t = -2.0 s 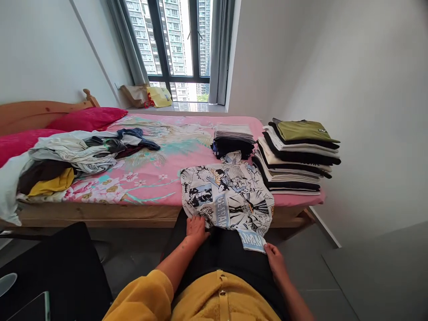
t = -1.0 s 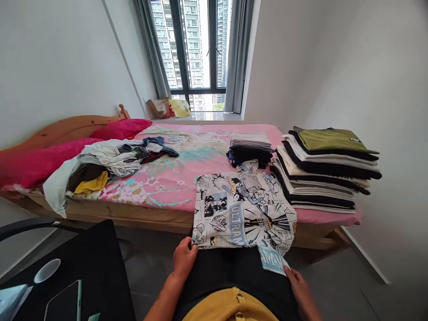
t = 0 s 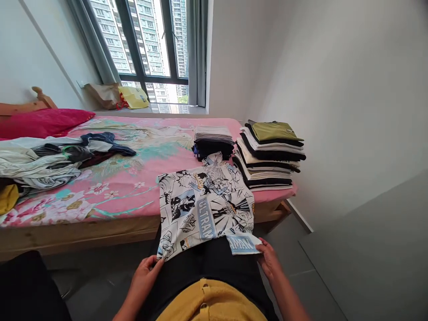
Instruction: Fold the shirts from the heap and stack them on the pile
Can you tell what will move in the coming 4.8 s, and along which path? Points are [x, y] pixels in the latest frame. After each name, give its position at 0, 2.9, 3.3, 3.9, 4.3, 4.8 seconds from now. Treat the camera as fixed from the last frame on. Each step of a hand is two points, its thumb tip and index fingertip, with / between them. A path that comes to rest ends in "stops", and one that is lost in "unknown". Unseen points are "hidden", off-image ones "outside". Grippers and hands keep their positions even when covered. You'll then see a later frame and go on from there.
white comic-print T-shirt: [207, 209] [185, 195] [188, 201] [187, 200] [188, 198] [188, 196]
left hand: [166, 258]/[161, 262] [134, 227]/[134, 228] [136, 238]/[134, 238] [138, 238]/[137, 238] unknown
right hand: [255, 246]/[259, 239] [232, 226]/[233, 228] [233, 237]/[237, 243] [229, 186]/[230, 189] [238, 189]/[238, 188] [198, 190]/[195, 186]

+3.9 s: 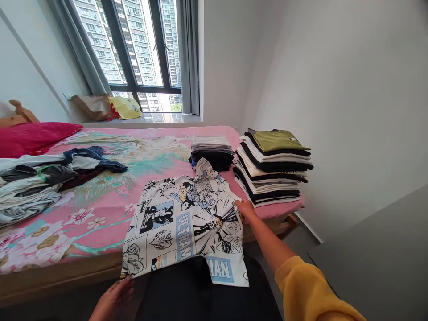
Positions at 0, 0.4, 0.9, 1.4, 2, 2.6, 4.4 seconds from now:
white comic-print T-shirt: [189, 223] [189, 220] [189, 218] [189, 212] [184, 207] [186, 213] [191, 219]
right hand: [235, 202]/[236, 205] [245, 206]/[244, 205] [200, 210]/[196, 204] [212, 183]/[214, 184] [210, 168]/[211, 171] [216, 170]/[218, 167] [235, 248]/[236, 248]

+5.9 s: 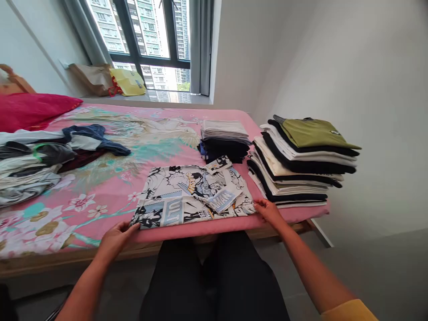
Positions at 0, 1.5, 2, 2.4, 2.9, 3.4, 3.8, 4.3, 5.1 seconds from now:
left hand: [142, 223]/[137, 226] [153, 220]/[149, 212] [212, 195]/[214, 191] [213, 187]/[207, 180] [211, 182]/[209, 182] [210, 185]/[209, 183] [215, 182]/[213, 178] [217, 176]/[215, 175] [222, 181]/[216, 179]

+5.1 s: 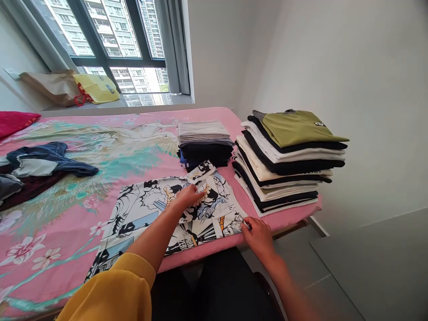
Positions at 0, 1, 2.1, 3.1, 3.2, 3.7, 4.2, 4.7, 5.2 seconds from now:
left hand: [203, 195]/[197, 193] [192, 212]/[199, 212] [130, 259]/[127, 241] [102, 260]/[92, 269] [98, 268]/[85, 279] [101, 270]/[92, 277] unknown
right hand: [243, 224]/[243, 222] [244, 217]/[240, 215] [211, 223]/[213, 210] [236, 227]/[243, 230] [236, 225]/[241, 228] [239, 222]/[243, 226] [242, 227]/[246, 229] [205, 233]/[202, 223] [192, 228]/[192, 211]

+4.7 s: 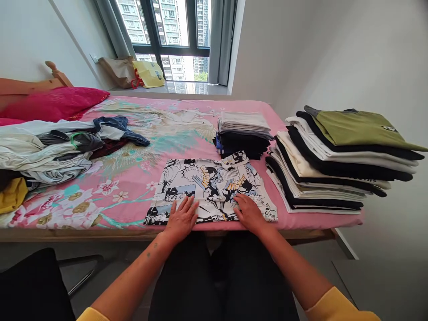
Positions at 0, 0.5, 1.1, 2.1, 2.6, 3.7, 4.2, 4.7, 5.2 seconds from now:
white comic-print T-shirt: [211, 190] [208, 190] [204, 191] [208, 192] [204, 200] [206, 195] [207, 198] [209, 192] [204, 195]
left hand: [194, 215]/[198, 204] [200, 211]/[200, 195] [213, 196]/[214, 186] [164, 168]/[166, 170] [162, 191]/[169, 192] [219, 186]/[227, 185] [244, 200]/[255, 188] [248, 175]/[251, 176] [253, 195]/[256, 189]
right hand: [236, 208]/[234, 200] [224, 201]/[225, 189] [238, 181]/[238, 175] [253, 159]/[254, 164] [250, 194]/[241, 186] [254, 195]/[250, 192] [261, 187]/[263, 195] [245, 194]/[240, 186] [253, 181]/[251, 170]

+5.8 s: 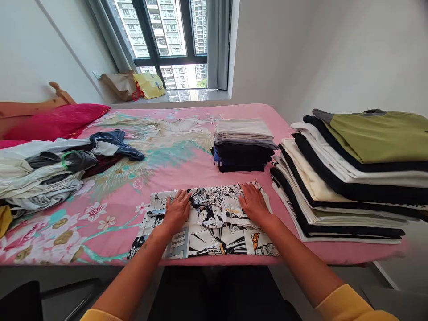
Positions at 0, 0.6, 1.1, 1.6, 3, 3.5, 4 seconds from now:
white comic-print T-shirt: [206, 221] [208, 222] [204, 225] [206, 224] [211, 222] [215, 222] [216, 222]
left hand: [190, 204]/[193, 195] [165, 216]/[172, 209] [150, 218]/[157, 217] [160, 211]/[161, 200] [145, 214]/[142, 223] [147, 212]/[146, 221] [147, 213]/[146, 221]
right hand: [241, 197]/[240, 186] [216, 216]/[225, 215] [226, 212]/[223, 214] [216, 209]/[216, 197] unknown

